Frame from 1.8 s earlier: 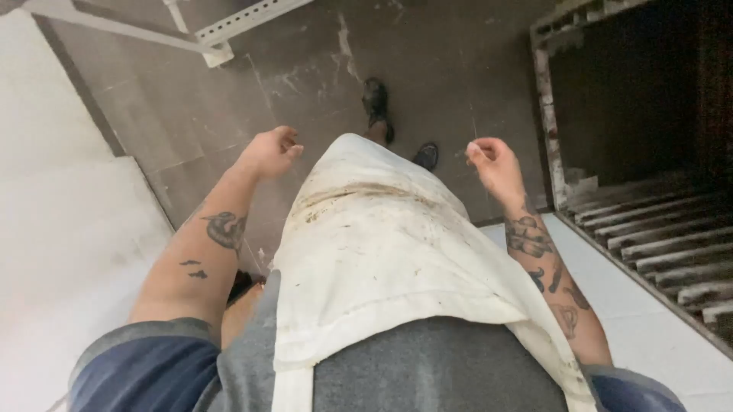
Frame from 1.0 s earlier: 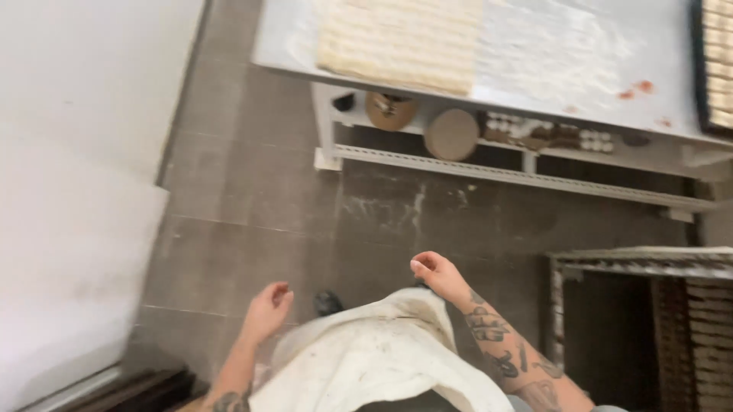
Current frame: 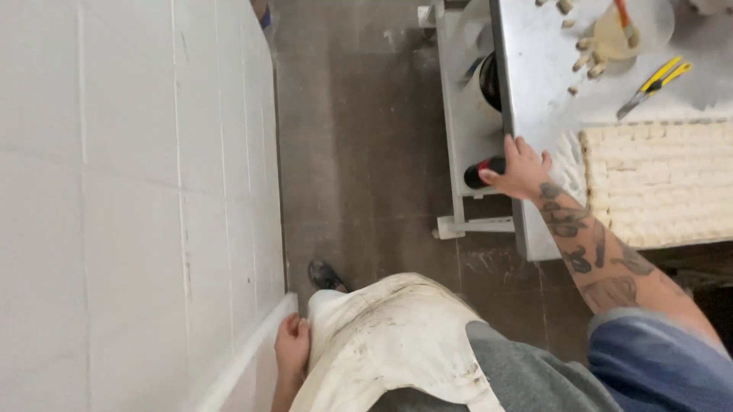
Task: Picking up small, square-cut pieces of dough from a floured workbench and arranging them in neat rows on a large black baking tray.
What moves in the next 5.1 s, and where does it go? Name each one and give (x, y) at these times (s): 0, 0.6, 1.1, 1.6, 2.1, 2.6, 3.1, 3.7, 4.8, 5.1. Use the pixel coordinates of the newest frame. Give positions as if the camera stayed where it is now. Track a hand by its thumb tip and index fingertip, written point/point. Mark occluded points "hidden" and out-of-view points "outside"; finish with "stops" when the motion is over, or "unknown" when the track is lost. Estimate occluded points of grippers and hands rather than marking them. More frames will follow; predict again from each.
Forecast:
metal utensil drawer: hidden hidden hidden hidden (548, 112) (548, 112) outside outside outside outside
left hand: (303, 321)/(296, 314) (266, 79)/(264, 78) outside outside outside outside outside outside outside outside
right hand: (480, 171)/(508, 135) (472, 65)/(492, 67) outside outside outside outside outside outside outside outside

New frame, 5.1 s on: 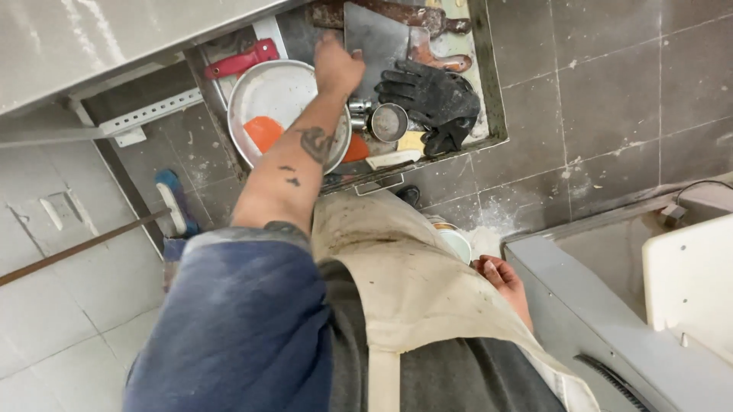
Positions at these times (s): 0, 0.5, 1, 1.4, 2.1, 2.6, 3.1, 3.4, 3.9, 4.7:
metal dough scraper with wooden handle: (389, 40) hidden (488, 189) (467, 176) (517, 278) (464, 171) (508, 264) (544, 251) (547, 117) outside
metal utensil drawer: (349, 92) (349, 92) (349, 92) (349, 92) (349, 92) (349, 92) (349, 92) (368, 94) (356, 47) outside
left hand: (358, 52)/(334, 36) (466, 140)/(459, 143) (373, 135)/(391, 132) (442, 212)/(465, 174) (496, 354)/(502, 349) (442, 213)/(473, 181) (493, 329)/(502, 322) (455, 240)/(449, 236) (362, 111)/(369, 117) (369, 103)/(370, 106)
right hand: (487, 262)/(479, 262) (484, 197)/(535, 147) (452, 242)/(473, 246) (406, 230)/(412, 241) (456, 304)/(460, 311) (404, 214)/(391, 223) (437, 294)/(444, 307) (477, 262)/(471, 276) (466, 181)/(466, 192) outside

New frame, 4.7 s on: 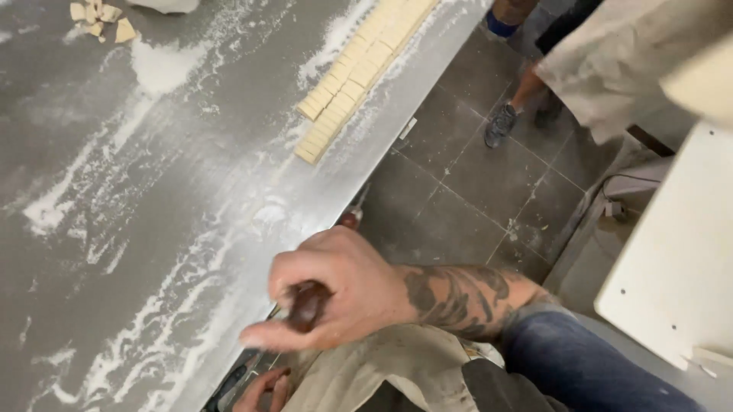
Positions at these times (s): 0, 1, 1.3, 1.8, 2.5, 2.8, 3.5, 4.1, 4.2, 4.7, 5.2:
metal dough scraper with wooden handle: (326, 269) outside outside outside outside outside outside outside outside outside outside
left hand: (283, 378)/(289, 374) (414, 92)/(409, 88) (433, 52)/(430, 50) outside outside outside outside outside outside outside outside

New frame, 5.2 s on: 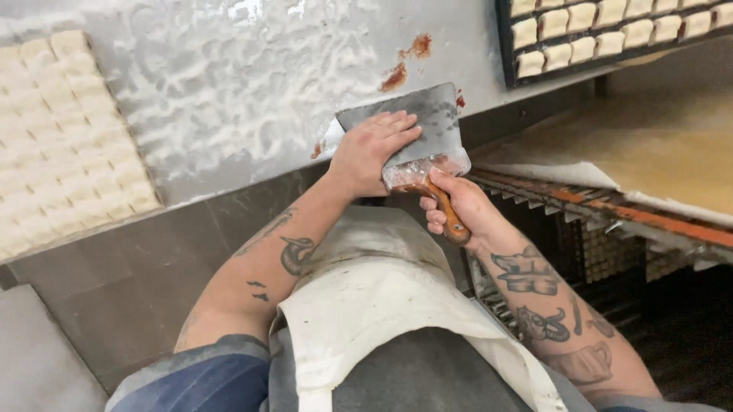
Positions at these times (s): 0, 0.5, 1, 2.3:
metal dough scraper with wooden handle: (418, 143) (430, 69) outside (378, 155)
left hand: (417, 191)/(420, 133) (451, 123)/(427, 64) (365, 31)/outside (371, 185)/(381, 145)
right hand: (429, 170)/(425, 192) (463, 96)/(471, 115) outside (417, 165)/(424, 191)

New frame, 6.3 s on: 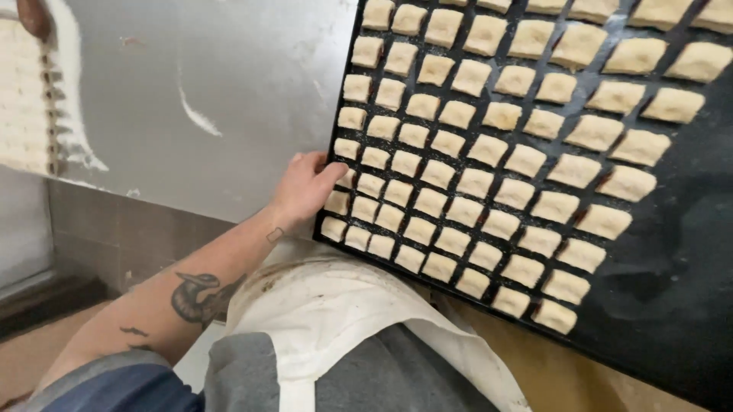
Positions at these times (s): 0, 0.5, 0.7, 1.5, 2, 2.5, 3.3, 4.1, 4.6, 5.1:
metal dough scraper with wooden handle: (31, 14) (31, 14) (31, 14) outside outside outside stops
large black baking tray: (561, 172) (585, 174) (595, 168) (559, 176) stops
square dough piece: hidden hidden hidden hidden (302, 86) (286, 58) outside outside stops
square dough piece: hidden hidden hidden (303, 88) (303, 88) (319, 77) outside outside stops
square dough piece: hidden hidden hidden hidden hidden hidden hidden hidden (289, 76) outside
square dough piece: hidden hidden hidden hidden hidden hidden hidden (299, 111) (324, 85) outside
left hand: (349, 168)/(337, 165) (331, 170)/(322, 188) (331, 173)/(325, 159) (313, 13)/(307, 5) (301, 98)/(303, 82) (287, 71)/(284, 39) outside (291, 111)/(283, 81) (299, 84)/(302, 63) outside

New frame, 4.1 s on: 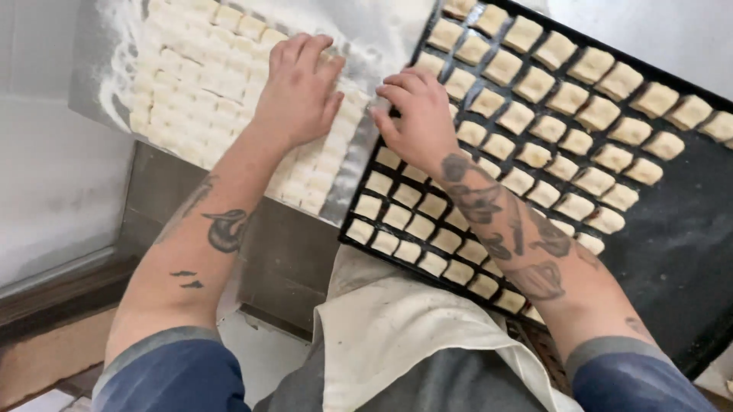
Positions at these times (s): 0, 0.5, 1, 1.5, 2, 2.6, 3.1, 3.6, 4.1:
square dough piece: hidden (389, 71) outside (713, 161) (706, 164) (699, 168) (699, 168) (699, 168) hidden
square dough piece: (356, 100) (415, 86) outside outside outside (732, 184) (732, 184) (732, 184) hidden
square dough piece: hidden hidden hidden hidden hidden (425, 126) (685, 187) hidden hidden
square dough piece: hidden hidden hidden hidden (348, 117) (455, 135) (700, 199) hidden hidden
left hand: (340, 95)/(338, 62) (389, 79)/(397, 58) (704, 177)/(731, 173) (687, 171)/(685, 164) (340, 116)/(338, 89) (426, 152)/(442, 106) (666, 193)/(689, 184) (587, 220)/(590, 201) (312, 138)/(310, 129)
right hand: (371, 108)/(377, 91) (406, 91)/(409, 73) (722, 185)/outside (713, 179)/(720, 177) (372, 134)/(382, 104) (447, 138)/(454, 111) (690, 207)/(716, 193) (628, 203)/(636, 196) (338, 148)/(341, 133)

